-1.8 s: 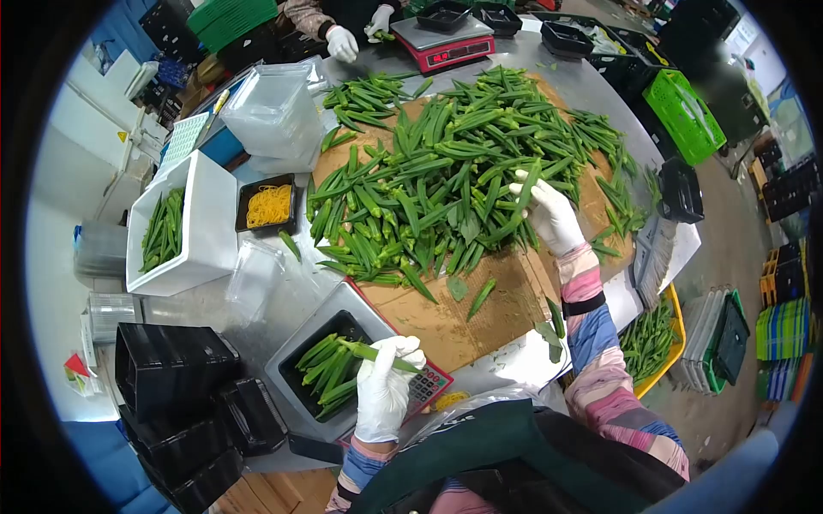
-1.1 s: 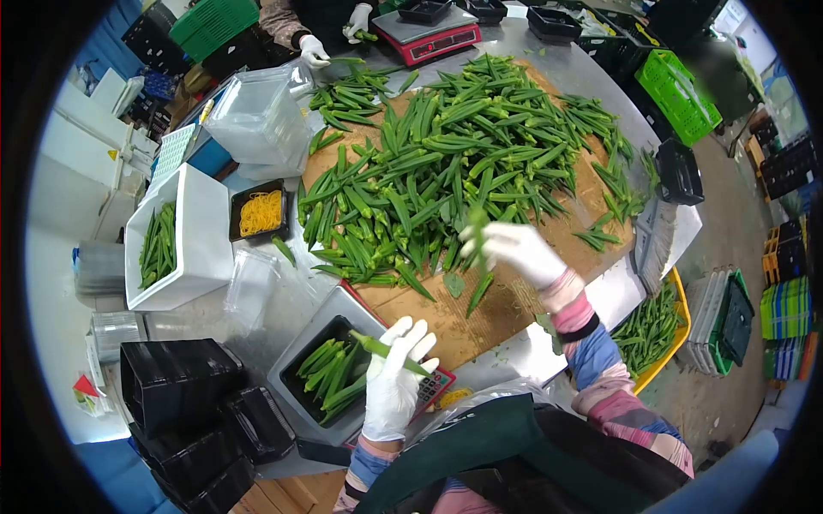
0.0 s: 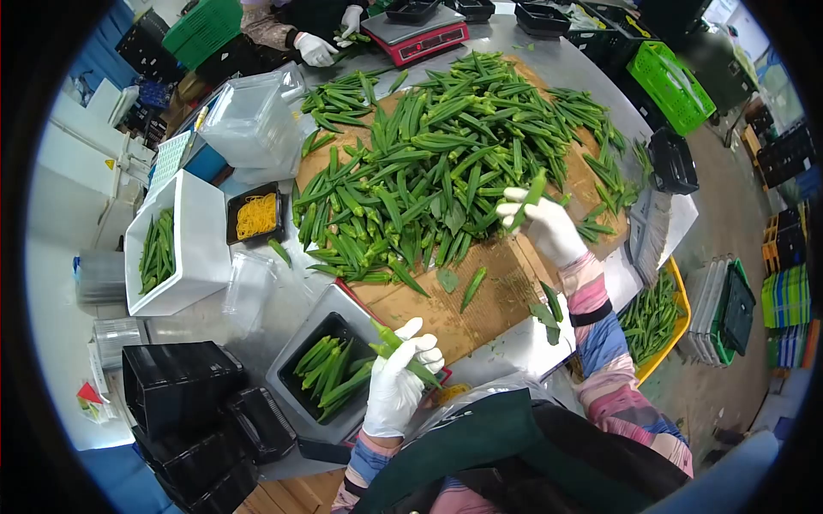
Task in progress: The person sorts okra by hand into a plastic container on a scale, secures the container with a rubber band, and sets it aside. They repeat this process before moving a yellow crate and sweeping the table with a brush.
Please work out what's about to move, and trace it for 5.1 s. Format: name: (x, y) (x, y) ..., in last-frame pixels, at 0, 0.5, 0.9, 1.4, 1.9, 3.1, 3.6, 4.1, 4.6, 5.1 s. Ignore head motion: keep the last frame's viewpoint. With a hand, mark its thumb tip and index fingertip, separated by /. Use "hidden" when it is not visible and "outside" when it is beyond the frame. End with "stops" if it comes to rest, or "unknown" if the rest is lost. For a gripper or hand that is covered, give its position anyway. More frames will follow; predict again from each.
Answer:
small bunch of okra pods: (405, 357) (395, 358) (393, 356) (406, 358) (400, 358) (398, 362) (415, 356) (401, 366) (427, 361) (386, 380)
green okra pod: (529, 202) (472, 174) (464, 166) hidden hidden hidden hidden hidden hidden hidden
pair of okra pods: hidden hidden (492, 169) (487, 256) (451, 305) (547, 186) hidden hidden hidden hidden
long okra pod: hidden hidden hidden hidden hidden hidden hidden (526, 156) (544, 255) (401, 414)
short okra pod with pale stem: hidden hidden hidden hidden hidden hidden hidden hidden (558, 256) (456, 333)
left hand: (409, 343)/(415, 324) (402, 343)/(414, 331) (398, 339)/(409, 327) (413, 345)/(424, 328) (407, 347)/(411, 329) (411, 345)/(415, 333) (434, 339)/(438, 328) (418, 346)/(421, 335) (449, 350)/(455, 331) (385, 377)/(394, 362)
right hand: (526, 207)/(505, 196) (479, 193)/(478, 179) (489, 180)/(493, 175) (505, 276)/(491, 291) (472, 329)/(468, 339) (542, 200)/(542, 198) (639, 261)/(640, 257) (524, 165)/(523, 165) (558, 280)/(536, 277) (455, 361)/(441, 353)

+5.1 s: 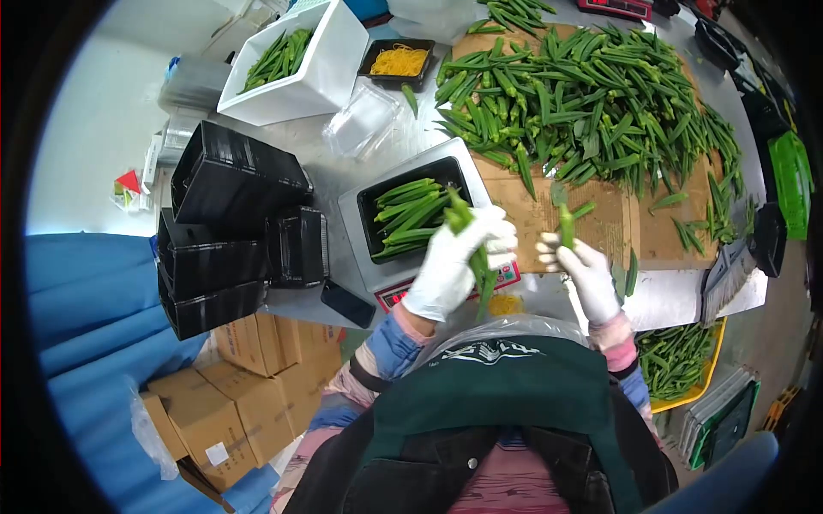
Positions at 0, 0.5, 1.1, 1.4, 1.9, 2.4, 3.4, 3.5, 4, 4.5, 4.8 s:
clear plastic lid: (363, 122) (363, 122) (363, 122) (363, 122) (363, 122) (363, 122) (439, 214) (427, 213) (419, 209) (411, 210) (410, 209)
small bunch of okra pods: (471, 244) (429, 200) (418, 215) stops
short okra pod with pale stem: (566, 227) (558, 240) (579, 244) stops
long slender okra pod: hidden hidden hidden hidden (590, 253) (554, 220) hidden hidden (558, 234) stops
left hand: (493, 223)/(503, 218) (429, 211)/(414, 178) (511, 327)/(518, 318) (512, 333)/(518, 320) (511, 333)/(517, 318) (329, 171)/(340, 171) (365, 171)/(377, 177) (358, 186)/(369, 181) (362, 195)/(358, 177) (354, 189)/(364, 180) (356, 189)/(368, 180)
right hand: (553, 252)/(541, 241) (552, 255)/(547, 251) (560, 311)/(563, 299) (556, 329)/(552, 324) (616, 265)/(620, 257) (583, 236)/(589, 227) (465, 183)/(474, 136) (464, 187)/(473, 151) (455, 184)/(455, 154) stops

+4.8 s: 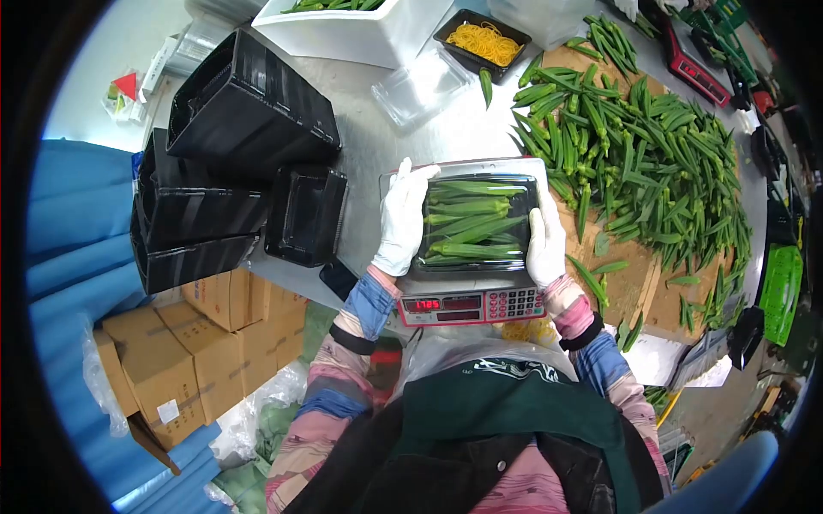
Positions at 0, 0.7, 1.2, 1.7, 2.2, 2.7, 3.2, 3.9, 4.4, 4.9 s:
black plastic tray with okra: (475, 225) (475, 225) (477, 223) (486, 240) (506, 261) (526, 341) (430, 233) (544, 318) (593, 318) (584, 379)
clear plastic lid: (475, 222) (475, 224) (477, 222) (486, 239) (507, 260) (525, 342) (420, 235) (538, 318) (587, 316) (581, 377)
yellow rubber band: hidden hidden hidden hidden hidden hidden (578, 324) hidden hidden (663, 348)
small bunch of okra pods: (475, 229) (475, 229) (477, 228) (486, 244) (500, 264) (514, 339) (408, 237) (527, 314) (578, 307) (575, 376)
left hand: (423, 180)/(435, 172) (407, 231)/(395, 206) (412, 264)/(415, 250) (412, 268)/(417, 254) (427, 237)/(443, 228) (504, 350)/(513, 316) (397, 264)/(419, 250) (519, 346)/(530, 322) (558, 346)/(578, 330) (565, 400)/(588, 352)
right hand: (535, 211)/(540, 182) (545, 249)/(549, 227) (548, 254)/(541, 248) (562, 265)/(553, 260) (563, 212)/(548, 218) (574, 283)/(558, 284) (584, 325)/(584, 322) (580, 337)/(579, 331) (608, 349)/(610, 344) (672, 338)/(657, 349)

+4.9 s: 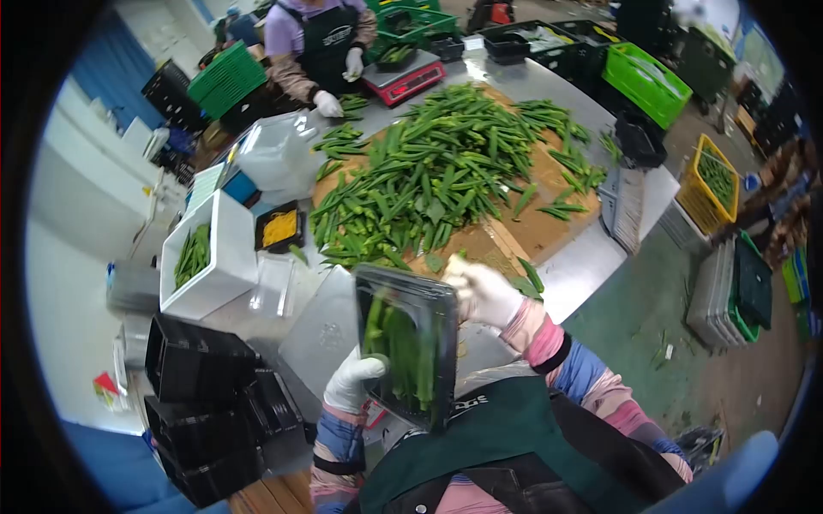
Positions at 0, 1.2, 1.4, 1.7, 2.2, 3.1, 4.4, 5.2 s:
black plastic tray with okra: (405, 344) (336, 269) (334, 244) (334, 179) (348, 165) stops
clear plastic lid: (399, 346) (336, 269) (334, 242) (333, 177) (347, 163) stops
empty black plastic tray: (271, 403) (271, 403) (271, 403) (271, 403) (271, 403) (270, 403) (338, 336) (339, 338)
yellow rubber band: (453, 267) (326, 267) (322, 231) (325, 169) hidden hidden hidden hidden
small bunch of okra pods: (403, 350) (334, 271) (331, 245) (332, 181) (345, 167) stops
long slender okra pod: (449, 289) (449, 289) (449, 289) (449, 289) (449, 289) (427, 291) (453, 275) (554, 259)
left hand: (381, 366)/(396, 330) (307, 283)/(313, 281) (295, 260)/(303, 256) (284, 280)/(289, 278) (228, 340)/(219, 336) (271, 398)/(273, 397) (356, 349)/(344, 330) (393, 321)/(394, 310)
right hand: (452, 255)/(443, 274) (368, 282)/(361, 257) (354, 240)/(351, 240) (336, 178)/(342, 178) (390, 226)/(387, 230) (436, 283)/(432, 288) (470, 285)/(463, 289) (561, 272)/(561, 272)

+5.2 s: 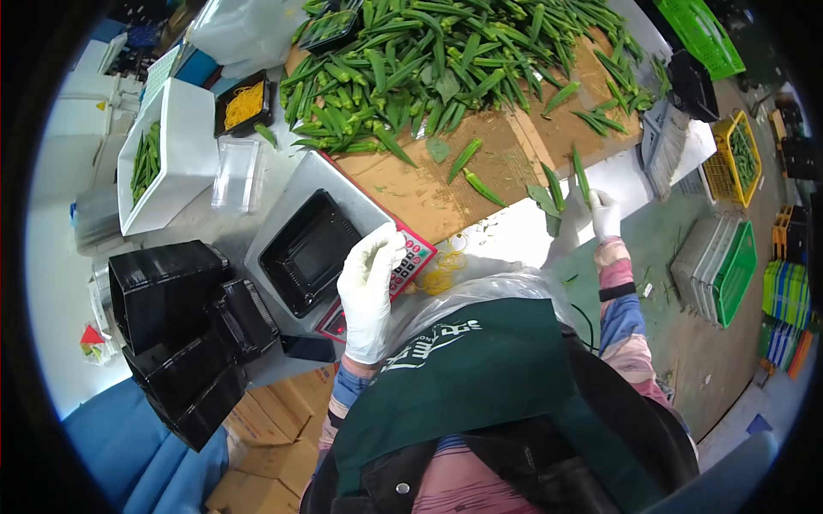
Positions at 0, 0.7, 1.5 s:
long slender okra pod: (580, 175) (568, 187) (568, 187)
left hand: (387, 248)/(388, 229) (448, 260)/(452, 245) (664, 329)/(660, 318)
right hand: (585, 193)/(584, 192) (572, 244)/(586, 230) (624, 362)/(622, 358)

